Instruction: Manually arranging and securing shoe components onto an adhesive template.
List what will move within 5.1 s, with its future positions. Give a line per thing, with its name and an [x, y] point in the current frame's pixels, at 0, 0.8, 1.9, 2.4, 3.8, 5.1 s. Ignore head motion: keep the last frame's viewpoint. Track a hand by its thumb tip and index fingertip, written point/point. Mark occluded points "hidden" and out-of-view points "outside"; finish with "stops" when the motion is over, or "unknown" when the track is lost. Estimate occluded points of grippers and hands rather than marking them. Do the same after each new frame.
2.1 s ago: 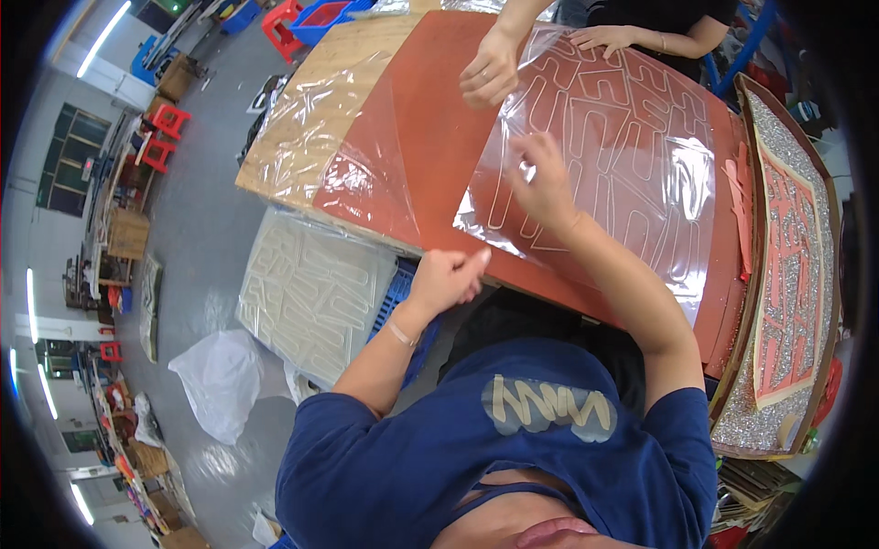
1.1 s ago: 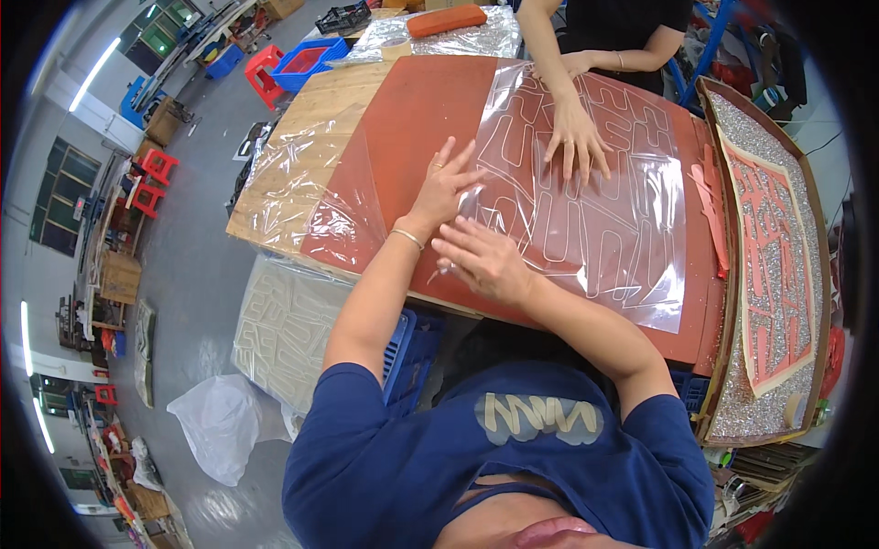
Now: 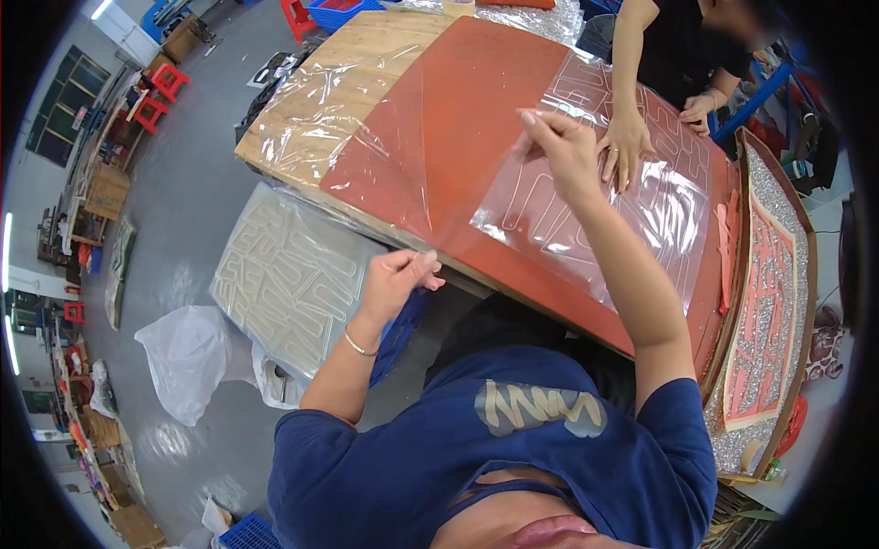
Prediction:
clear plastic film strip: [475, 196] [486, 127] [475, 150] [469, 171] [476, 159] [476, 159]
pink cut-out template with taped border: [764, 305] [764, 305] [764, 305] [764, 305] [764, 305] [627, 186]
left hand: [429, 260]/[436, 270] [461, 171]/[449, 166] [466, 198]/[454, 200] [458, 244]/[449, 224] [515, 244]/[507, 223] [506, 198]/[518, 194]
right hand: [524, 116]/[514, 115] [496, 70]/[499, 71] [496, 160]/[479, 150] [494, 129]/[481, 129] [686, 324]/[704, 321] [726, 331]/[733, 315]

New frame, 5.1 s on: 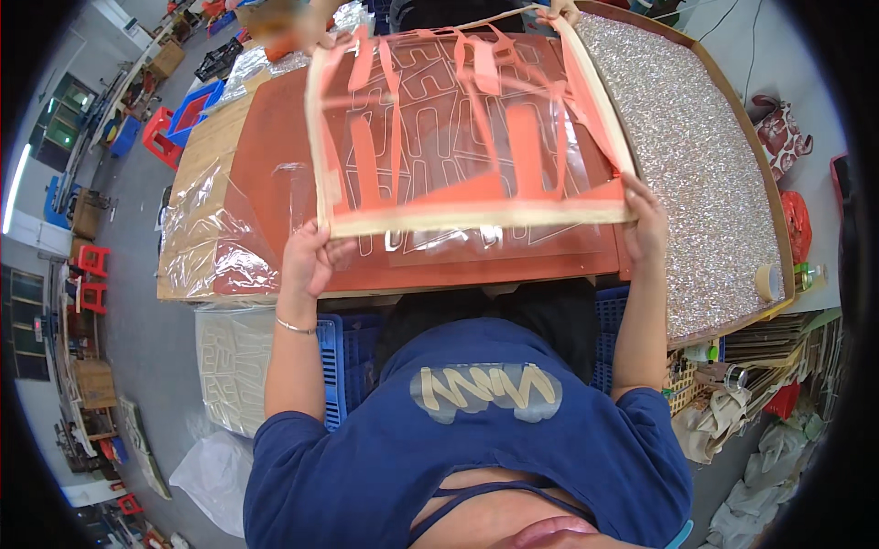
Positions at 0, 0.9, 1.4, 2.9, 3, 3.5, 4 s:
pink cut-out template with taped border: [460, 130] [467, 159] [462, 166] [482, 160] [482, 160] [457, 170] [450, 170]
left hand: [320, 223]/[332, 212] [322, 246]/[332, 249] [333, 258]/[339, 265] [318, 260]/[328, 262] [319, 260]/[329, 261] [329, 254]/[338, 262] [336, 254]/[342, 267]
right hand: [633, 192]/[632, 171] [621, 232]/[619, 215] [616, 236]/[612, 222] [608, 241]/[602, 228] stops

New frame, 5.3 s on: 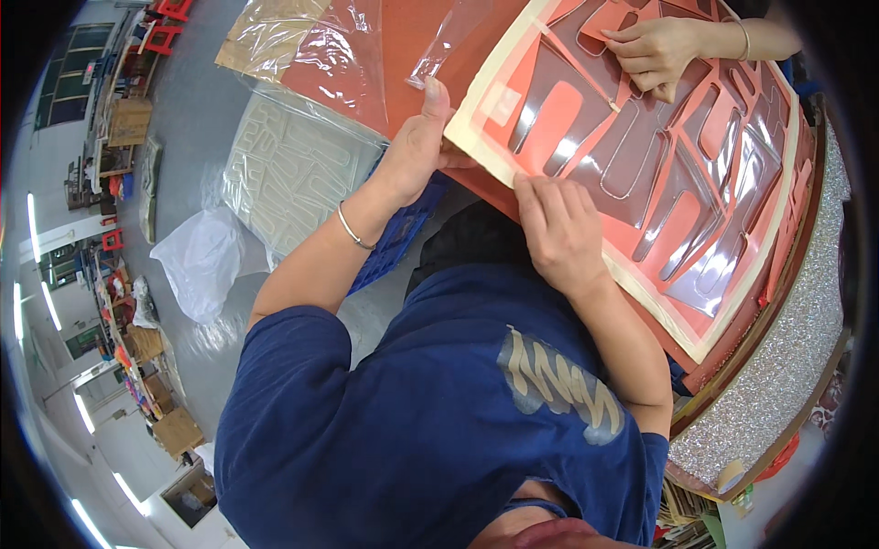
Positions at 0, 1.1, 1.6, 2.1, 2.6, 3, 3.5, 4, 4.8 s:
left hand: [429, 80]/[487, 124] [477, 141]/[466, 149] [474, 133]/[465, 144] [453, 114]/[457, 154] [472, 134]/[461, 152] [469, 132]/[459, 150] [468, 136]/[445, 147] [534, 190]/[555, 137] [593, 306]/[627, 291]
right hand: [529, 206]/[526, 174] [522, 217]/[521, 185] [519, 215]/[518, 184] [533, 208]/[530, 183] [516, 214]/[513, 185] [516, 214]/[513, 185] [517, 217]/[511, 184] [523, 257]/[520, 225] [684, 208]/[698, 190]

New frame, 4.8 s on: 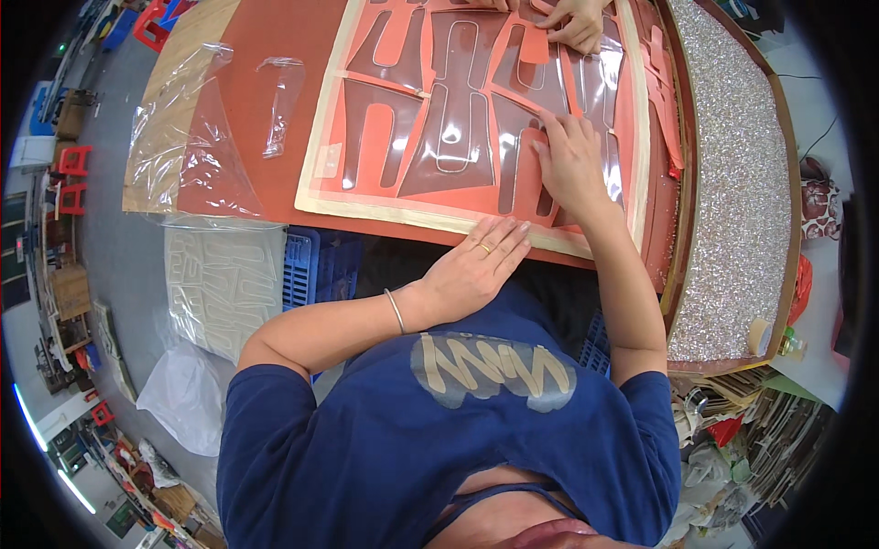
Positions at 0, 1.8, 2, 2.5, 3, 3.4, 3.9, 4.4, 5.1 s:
left hand: [503, 272]/[525, 243] [522, 269]/[525, 244] [502, 212]/[501, 186] [493, 196]/[487, 187] [486, 197]/[486, 188] [489, 213]/[502, 190] [499, 213]/[499, 199] [561, 225]/[565, 198] [588, 265]/[602, 206]
right hand: [540, 143]/[544, 120] [497, 131]/[503, 132] [504, 137]/[508, 141] [502, 141]/[508, 138] [499, 147]/[501, 138] [492, 127]/[487, 108] [598, 140]/[612, 119] [636, 224]/[651, 214] [613, 122]/[627, 105]

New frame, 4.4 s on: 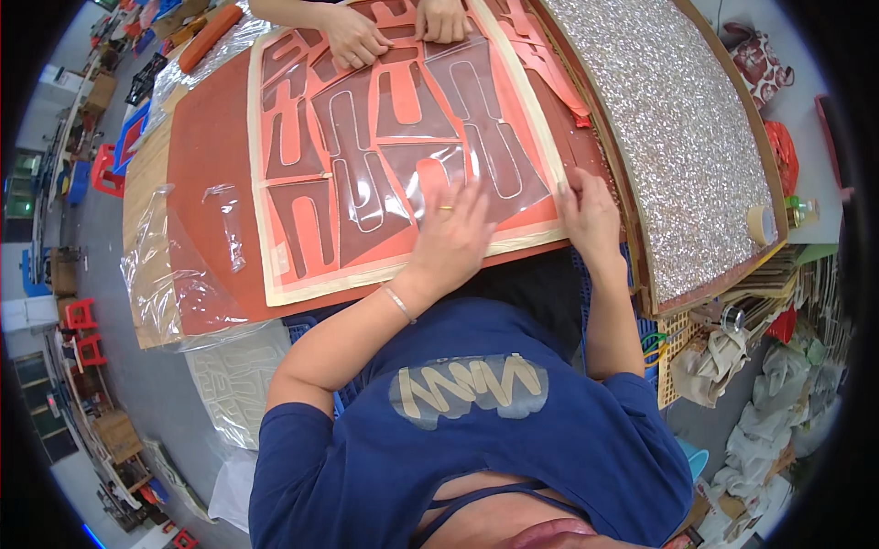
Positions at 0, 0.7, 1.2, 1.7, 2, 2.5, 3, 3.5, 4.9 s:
long pink rounded strip: [552, 75] [552, 75] [552, 75] [552, 75] [529, 50] [554, 78] [491, 209] [504, 153] [486, 123]
left hand: [489, 227]/[481, 202] [537, 250]/[524, 190] [538, 240]/[539, 196] [520, 249]/[518, 204] [543, 262]/[525, 200] [522, 244]/[518, 208] [493, 187]/[506, 194] [511, 165]/[513, 166] [514, 179]/[520, 203]
right hand: [566, 189]/[578, 172] [495, 111]/[502, 87] [335, 200]/[317, 146] [325, 189]/[322, 173] [543, 64]/[553, 68] [576, 78]/[576, 79] [477, 117]/[479, 118] [479, 81]/[478, 90] [472, 67]/[469, 66]

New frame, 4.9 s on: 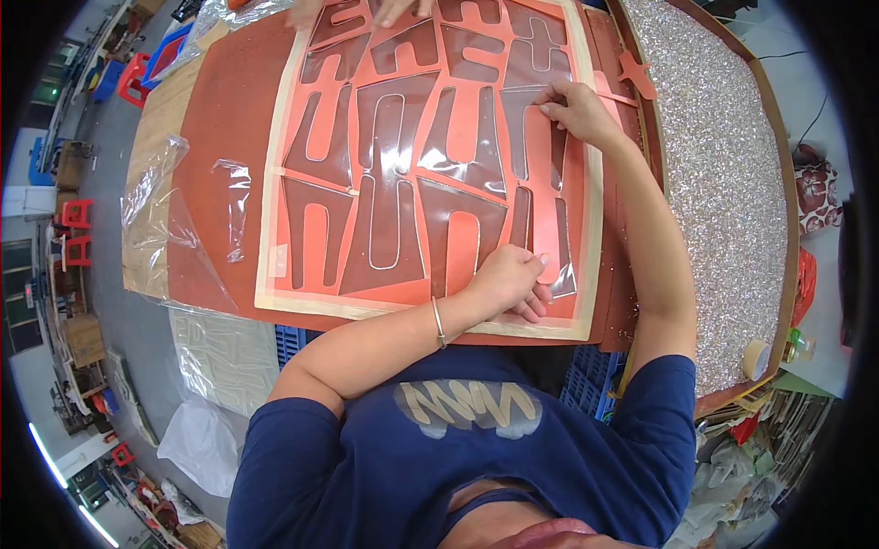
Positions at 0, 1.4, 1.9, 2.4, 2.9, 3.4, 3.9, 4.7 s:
long pink rounded strip: [543, 192] [530, 173] stops
long pink rounded strip: [608, 104] [608, 104] [614, 149] [534, 307] [387, 204] [387, 175] stops
left hand: [547, 257]/[544, 281] [539, 351]/[540, 341] [534, 316]/[536, 281] [566, 319]/[574, 316] [392, 223]/[393, 234] [384, 205]/[390, 231] [384, 203]/[394, 229] [392, 212]/[393, 226]
right hand: [544, 108]/[541, 106] [531, 234]/[544, 180] [602, 125]/[616, 129] [546, 266]/[546, 255] [403, 107]/[406, 105] [403, 88]/[412, 89] [406, 94]/[402, 84] [393, 99]/[411, 83]

